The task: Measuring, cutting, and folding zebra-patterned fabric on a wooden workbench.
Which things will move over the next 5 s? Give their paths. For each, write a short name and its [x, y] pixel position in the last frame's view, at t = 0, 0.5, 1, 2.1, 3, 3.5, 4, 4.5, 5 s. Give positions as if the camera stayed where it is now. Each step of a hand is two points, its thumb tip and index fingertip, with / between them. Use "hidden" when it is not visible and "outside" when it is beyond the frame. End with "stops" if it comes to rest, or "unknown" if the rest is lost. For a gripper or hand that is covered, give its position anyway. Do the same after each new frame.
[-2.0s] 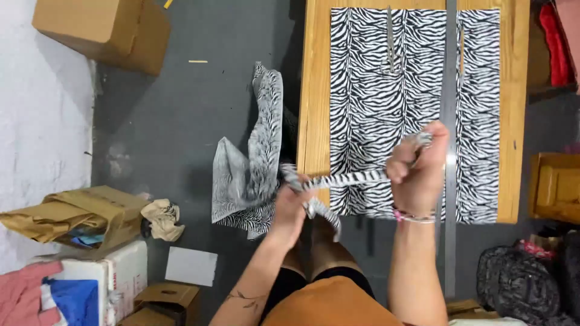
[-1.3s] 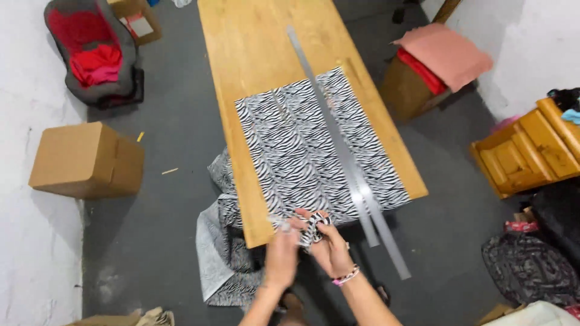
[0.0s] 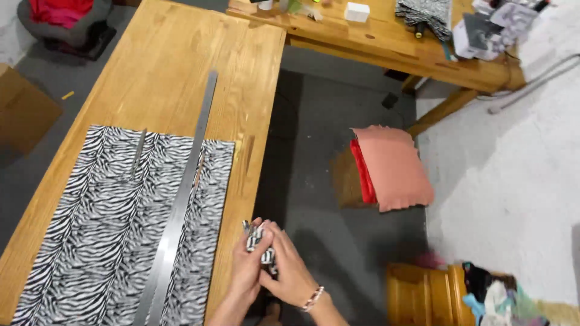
narrow zebra-print fabric strip: [260, 245] [293, 148] [242, 79] hidden hidden hidden hidden hidden hidden
long metal ruler: [184, 190] [184, 190] [184, 190] [190, 191] [215, 130] [213, 123] [220, 127] [221, 135] [224, 116]
long metal ruler: [167, 267] [167, 267] [167, 267] [167, 267] [197, 192] [197, 182] [205, 197] [202, 203] [200, 177]
metal scissors: [136, 161] [136, 161] [136, 161] [136, 161] [190, 110] [205, 58] [214, 54] stops
slim orange pen: [198, 172] [198, 172] [198, 172] hidden hidden hidden [233, 105] [222, 66] [230, 54]
left hand: [270, 234]/[263, 221] [278, 144]/[287, 138] [240, 107]/[246, 108] [198, 122]/[187, 145] [218, 81]/[213, 94] [231, 81]/[215, 81] [225, 137]/[209, 134] [219, 143]/[211, 140] [222, 137]/[216, 130]
right hand: [259, 268]/[263, 227] [291, 148]/[281, 128] [236, 79]/[234, 72] [220, 81]/[214, 79] [200, 107]/[190, 105] [218, 60]/[214, 58] [239, 106]/[234, 107] [228, 67]/[224, 67] [244, 108]/[226, 102]

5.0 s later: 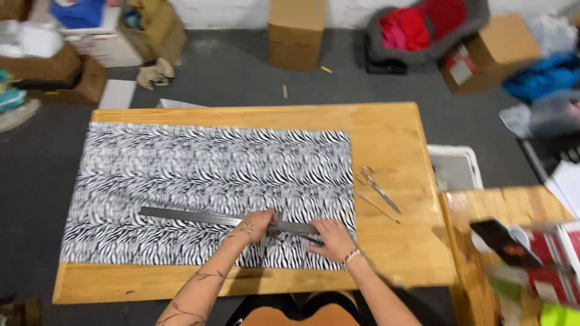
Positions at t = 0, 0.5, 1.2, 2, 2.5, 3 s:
long metal ruler: [292, 227] [284, 170] [300, 115] stops
long metal ruler: [222, 220] [205, 166] [245, 119] [228, 121] [234, 119] [234, 119]
left hand: [262, 234]/[270, 224] [255, 179]/[263, 173] [279, 127]/[282, 120] [268, 121]/[270, 117] [263, 192]/[254, 174] [253, 260]/[252, 245]
right hand: [307, 248]/[310, 224] [302, 185]/[304, 174] [318, 126]/[318, 121] [322, 120]/[323, 117] [319, 165]/[313, 159] [322, 230]/[321, 228]

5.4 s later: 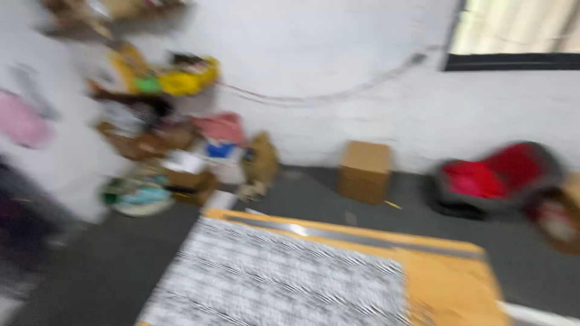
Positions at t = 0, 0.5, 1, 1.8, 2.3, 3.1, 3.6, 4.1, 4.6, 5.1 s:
zebra-print fabric panel: [285, 285] [285, 285] [258, 293] [250, 287] [250, 287] [250, 287] [250, 287] [250, 287] [248, 287] [252, 302]
metal scissors: outside outside outside outside outside outside outside outside outside [411, 312]

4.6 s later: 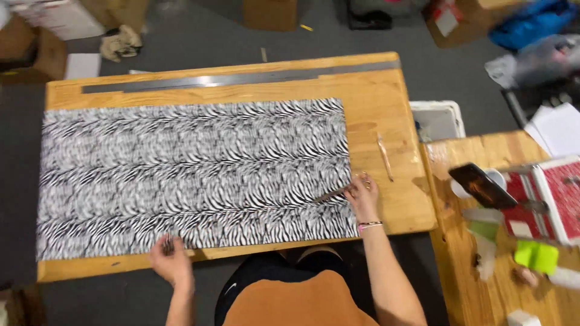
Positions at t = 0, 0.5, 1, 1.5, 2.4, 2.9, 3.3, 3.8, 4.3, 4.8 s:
zebra-print fabric panel: [199, 177] [209, 185] [198, 195] [233, 120] [293, 147] [285, 163] [296, 206] stops
metal scissors: [343, 190] [355, 137] [371, 152] [400, 189] [344, 239] [371, 227] [364, 224] [343, 223] [363, 226] [375, 233]
left hand: [173, 237]/[167, 236] [150, 252]/[145, 255] [85, 249]/[81, 250] [93, 69]/[77, 64] [305, 216]/[300, 188] [283, 234]/[285, 209] [278, 258]/[289, 232] [234, 250]/[253, 231] [283, 223]/[276, 216] [327, 216]/[334, 201]
right hand: [352, 178]/[360, 174] [340, 136]/[355, 141] [361, 147]/[361, 139] [396, 178]/[404, 174] [355, 210]/[355, 213] [391, 231]/[389, 225] [373, 239]/[380, 234] [362, 236]/[362, 232] [385, 230]/[380, 222] [390, 244]/[397, 224]

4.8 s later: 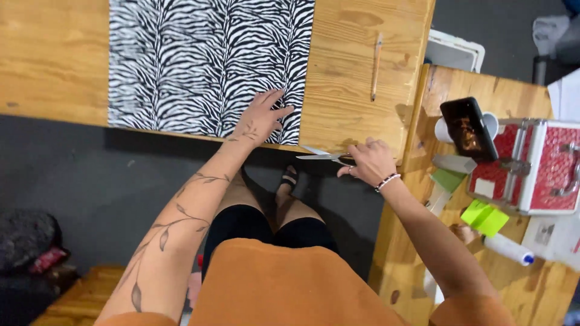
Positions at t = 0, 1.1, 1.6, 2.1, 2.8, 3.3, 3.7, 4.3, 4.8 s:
metal scissors: [328, 157] [331, 154] [311, 147] [313, 144] [307, 150] [300, 149] [290, 148] [273, 148] [268, 146]
left hand: [281, 125]/[293, 108] [282, 127]/[296, 108] [285, 129]/[297, 109] [278, 126]/[304, 108] [279, 129]/[300, 112] [272, 137]/[295, 114] stops
right hand: [339, 172]/[354, 153] [341, 165]/[355, 148] [326, 164]/[337, 139] [326, 158]/[340, 136] [326, 161]/[331, 140] [320, 154]/[331, 141] [310, 151]/[321, 141] [293, 151]/[302, 140] [284, 149]/[295, 141]

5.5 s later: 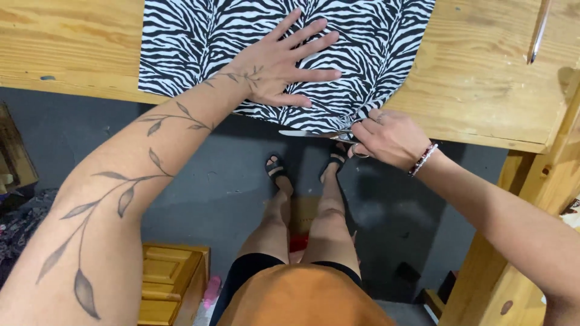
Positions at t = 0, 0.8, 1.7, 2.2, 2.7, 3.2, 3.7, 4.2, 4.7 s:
metal scissors: [326, 135] [297, 129] [266, 120] [256, 115] [257, 115] [240, 110] [227, 106] [219, 110] [262, 156]
left hand: [312, 108]/[345, 75] [311, 107]/[342, 74] [251, 86]/[277, 38] [223, 79]/[243, 30] [222, 80]/[240, 32] [224, 80]/[241, 30] [226, 77]/[242, 30] [225, 77]/[243, 29] [270, 101]/[277, 54]
right hand: [348, 147]/[366, 136] [318, 143]/[334, 129] [287, 136]/[303, 119] [276, 140]/[290, 115] [276, 129]/[283, 113] [260, 122]/[264, 106] [239, 117]/[245, 101] [232, 121]/[240, 112] [284, 171]/[294, 162]

